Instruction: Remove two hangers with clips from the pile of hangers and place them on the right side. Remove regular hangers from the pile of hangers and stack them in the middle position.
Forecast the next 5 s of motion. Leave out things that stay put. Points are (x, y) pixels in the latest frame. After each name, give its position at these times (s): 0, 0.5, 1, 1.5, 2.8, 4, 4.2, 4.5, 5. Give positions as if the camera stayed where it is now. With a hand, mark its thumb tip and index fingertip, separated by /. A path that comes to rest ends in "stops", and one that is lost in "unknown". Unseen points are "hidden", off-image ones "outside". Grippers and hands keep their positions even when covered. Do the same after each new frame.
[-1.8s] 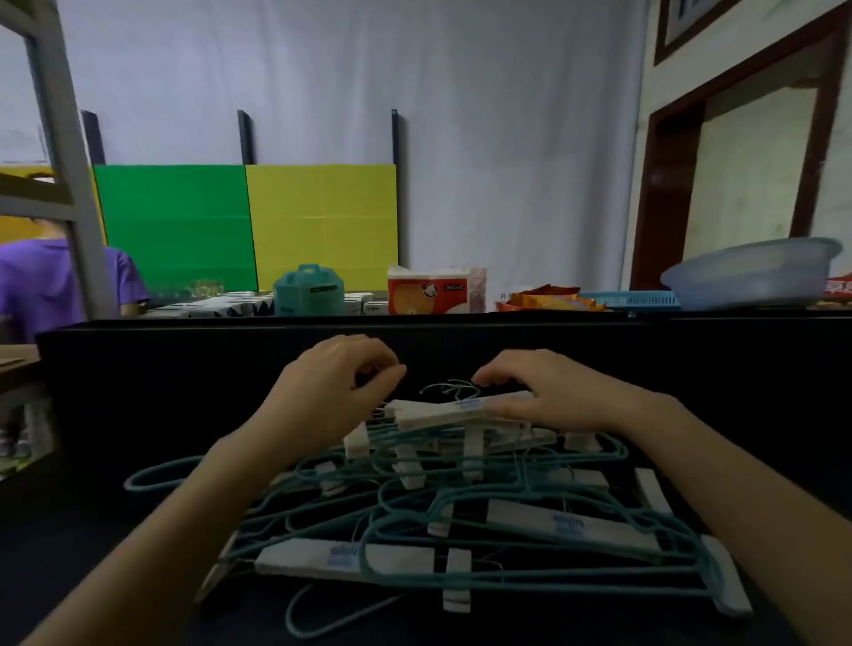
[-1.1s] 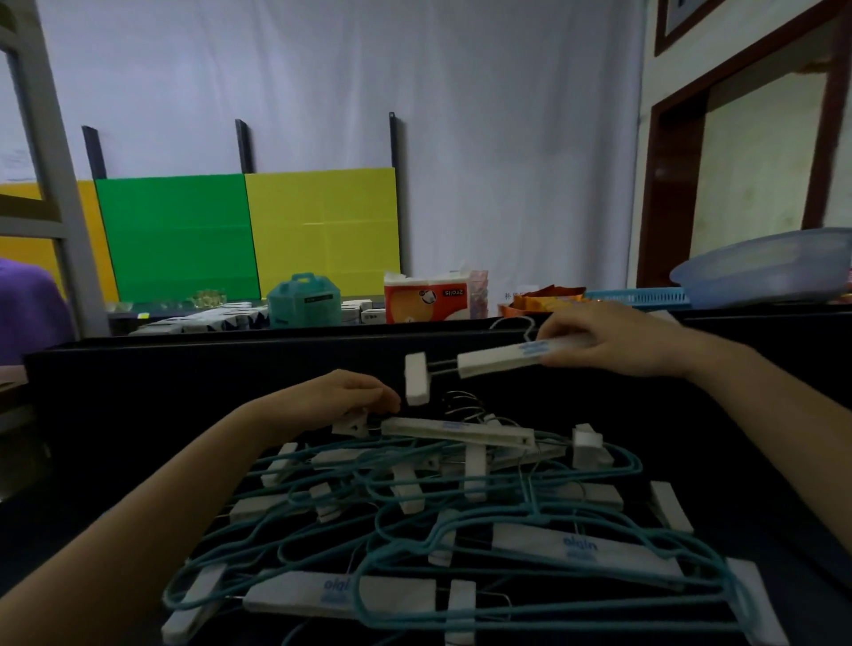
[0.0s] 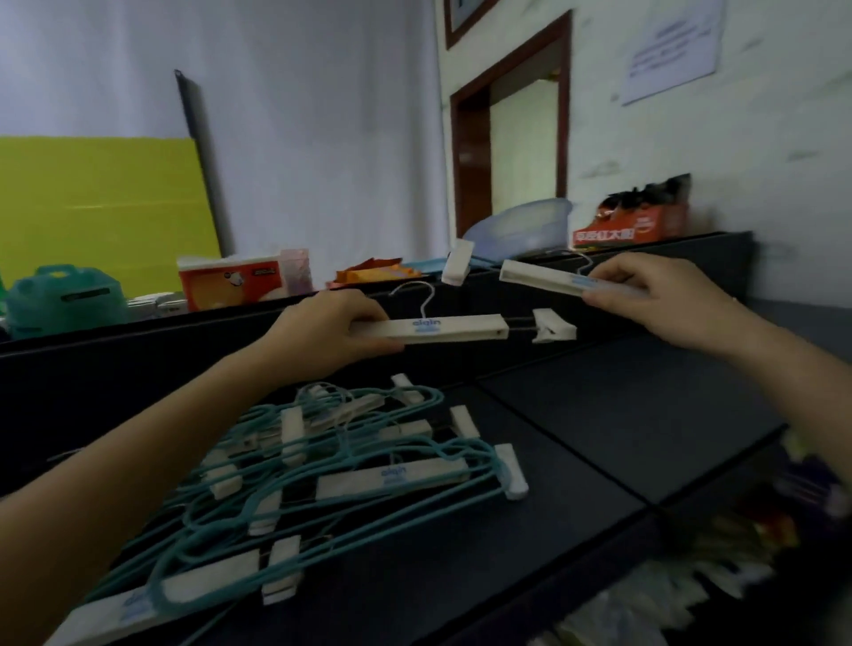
white clip hanger: (578, 282) (837, 327) outside outside (779, 314) hidden hidden hidden hidden
white clip hanger: (429, 329) (698, 359) (836, 344) (803, 319) (766, 306) stops
left hand: (406, 336)/(395, 319) (704, 361)/(674, 346) (846, 341)/(809, 333) (812, 312)/(783, 308) (722, 298)/(715, 300) (657, 519)/(623, 530) (591, 547)/(556, 554) (440, 535)/(411, 547) (284, 493)/(267, 502)
right hand: (581, 292)/(582, 282) outside outside outside (806, 308)/(789, 299) (676, 422)/(643, 414) (615, 430)/(583, 427) (488, 427)/(463, 420) (441, 505)/(381, 436)

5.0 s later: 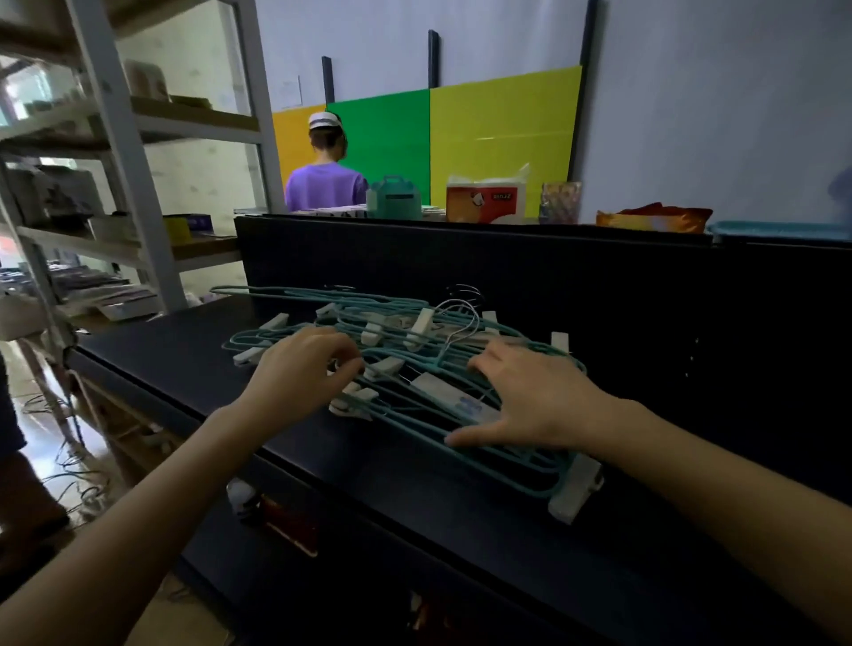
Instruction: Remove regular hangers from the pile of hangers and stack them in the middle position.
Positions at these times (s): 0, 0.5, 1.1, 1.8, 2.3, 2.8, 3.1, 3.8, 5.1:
teal wire hanger: (453, 420) (439, 404) (591, 390) (704, 416) outside outside outside outside hidden
teal wire hanger: hidden (379, 373) (424, 391) (439, 363) (747, 484) outside outside outside outside
left hand: (364, 353)/(360, 354) (357, 339)/(367, 343) (376, 417)/(395, 335) (383, 390)/(408, 314) (690, 530)/(654, 382) outside outside (800, 578)/(781, 551) (271, 351)/(277, 336)
right hand: (444, 440)/(470, 366) (427, 435)/(461, 352) (603, 469)/(655, 379) (763, 557)/(822, 418) outside unknown

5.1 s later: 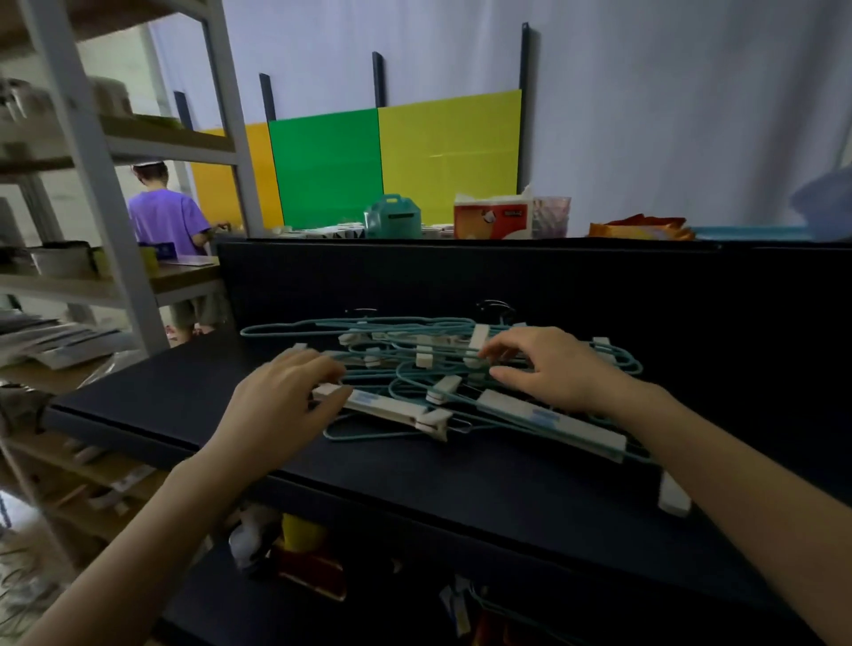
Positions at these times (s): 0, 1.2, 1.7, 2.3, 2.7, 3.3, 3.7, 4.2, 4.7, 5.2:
teal wire hanger: (359, 326) (348, 282) (340, 285) (450, 314) (706, 368) outside outside outside outside hidden
teal wire hanger: (513, 349) (486, 345) (472, 328) (597, 355) outside outside outside outside outside hidden
left hand: (352, 384)/(349, 368) (362, 300)/(351, 276) (358, 303)/(350, 272) (462, 338)/(459, 291) (718, 401)/(662, 326) outside outside outside (748, 454)/(718, 443) (437, 381)/(431, 366)
right hand: (484, 365)/(475, 351) (518, 367)/(534, 329) (484, 341)/(509, 303) (622, 399)/(662, 329) outside outside outside outside outside (612, 399)/(597, 374)

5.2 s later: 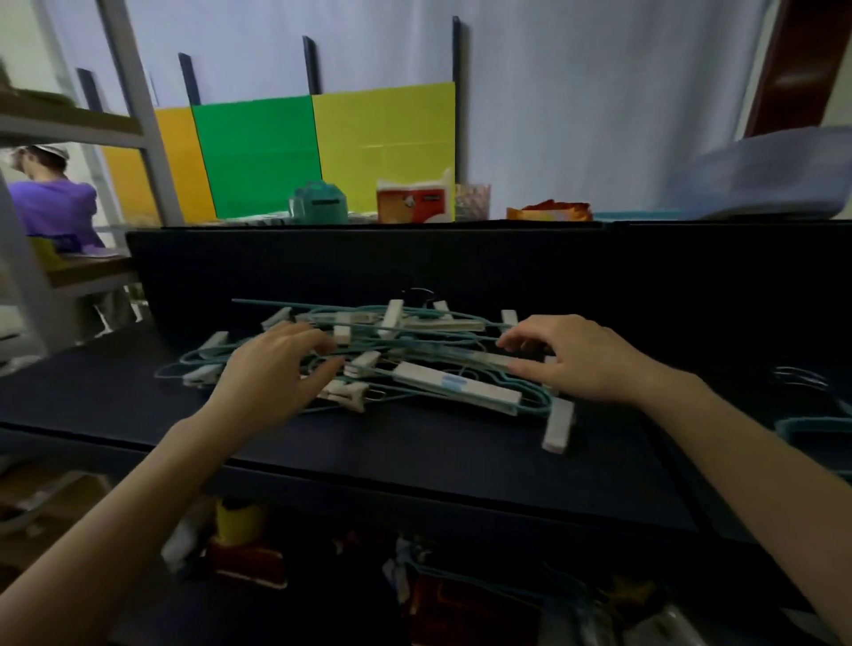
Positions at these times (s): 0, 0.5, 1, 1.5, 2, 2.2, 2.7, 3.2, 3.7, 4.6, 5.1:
teal wire hanger: (433, 328) (416, 325) (392, 297) (414, 267) (452, 268) (471, 267) (472, 274) (460, 275) (454, 274) (538, 275) (577, 280)
teal wire hanger: (333, 309) (333, 309) (333, 309) (339, 313) (346, 302) (352, 307) (344, 308) (337, 302) (329, 314) (321, 280) (336, 289)
left hand: (343, 350)/(339, 338) (255, 329)/(260, 321) (270, 299)/(274, 280) (314, 314)/(309, 313) (318, 304)/(315, 290) (326, 312)/(322, 293) (323, 316)/(313, 302) (312, 315)/(310, 289) (295, 316)/(300, 310) (314, 303)/(282, 250) (339, 298)/(296, 282)
right hand: (499, 356)/(491, 336) (432, 343)/(461, 302) (413, 315)/(441, 287) (430, 289)/(467, 269) (465, 295)/(500, 274) (487, 293)/(517, 272) (484, 299)/(514, 278) (470, 300)/(504, 279) (464, 299)/(500, 278) (560, 307)/(574, 271) (608, 314)/(606, 274)

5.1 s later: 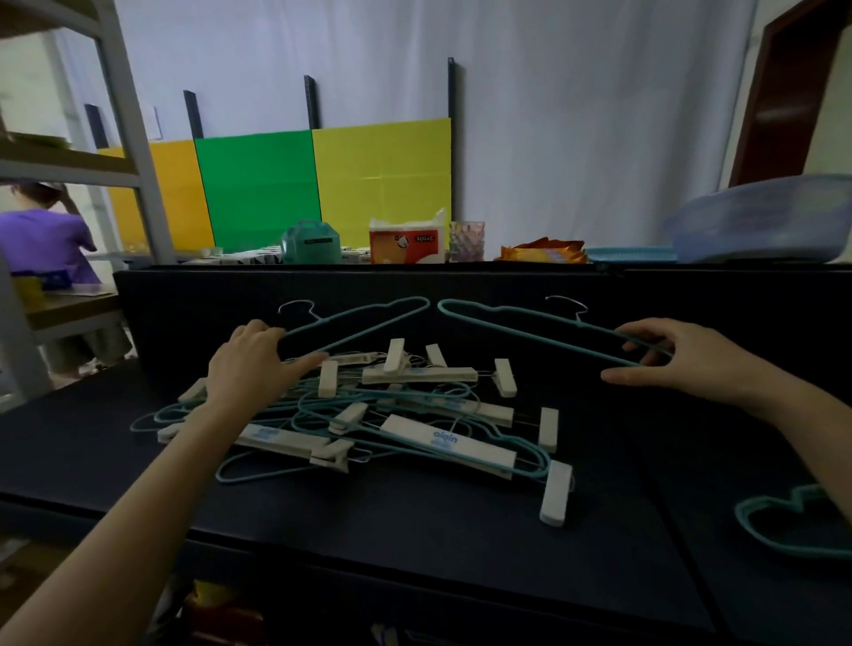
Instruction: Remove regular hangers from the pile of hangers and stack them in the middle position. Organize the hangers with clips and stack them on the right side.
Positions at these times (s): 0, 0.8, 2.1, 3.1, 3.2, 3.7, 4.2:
teal wire hanger: (572, 337) outside outside hidden hidden hidden hidden
teal wire hanger: (324, 338) outside outside hidden hidden hidden hidden
left hand: (326, 350)/(281, 331) outside/(757, 406) (705, 510)/(659, 474) (278, 503)/(279, 496) (269, 477)/(271, 474) (288, 364)/(296, 351) (330, 360)/(331, 369)
right hand: (607, 377)/(603, 327) outside outside (461, 437)/(458, 424) (447, 415)/(446, 408) (419, 346)/(421, 343) (443, 380)/(440, 367)

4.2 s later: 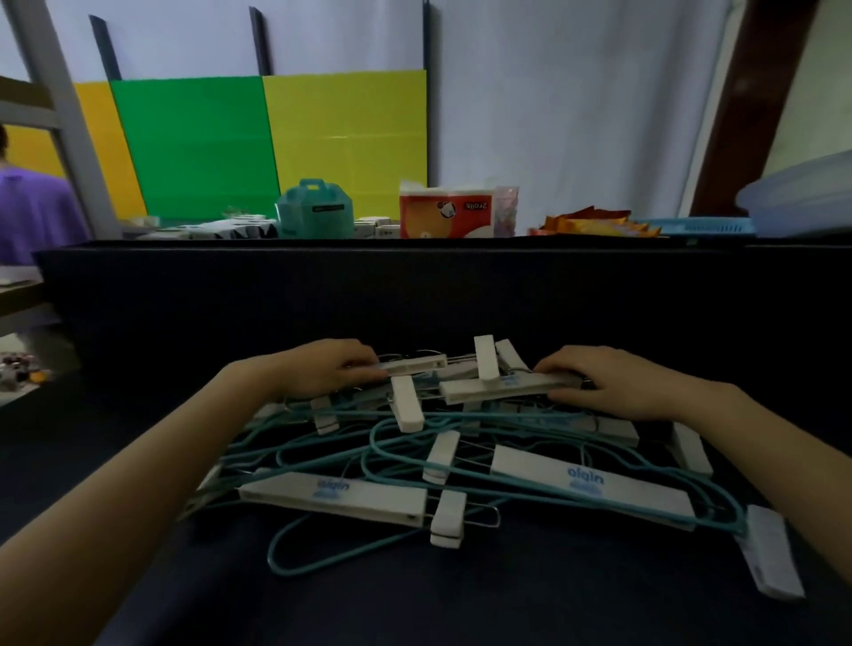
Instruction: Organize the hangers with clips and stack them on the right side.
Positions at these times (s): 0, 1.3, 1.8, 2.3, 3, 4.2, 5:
white clip hanger: (389, 369) (370, 311) (350, 338) (354, 359) (334, 344) (341, 393) (337, 388)
white clip hanger: (511, 386) (504, 373) (497, 372) (492, 373) (485, 377) stops
left hand: (385, 371)/(382, 379) (362, 317)/(372, 331) (343, 338)/(354, 353) (343, 368)/(352, 370) (318, 351)/(333, 365) (256, 398)/(252, 417) (315, 373)/(305, 379)
right hand: (542, 391)/(527, 373) (535, 386)/(534, 364) (528, 383)/(524, 362) (519, 385)/(517, 359) (510, 387)/(508, 358) (502, 390)/(500, 365) (502, 385)/(503, 356)

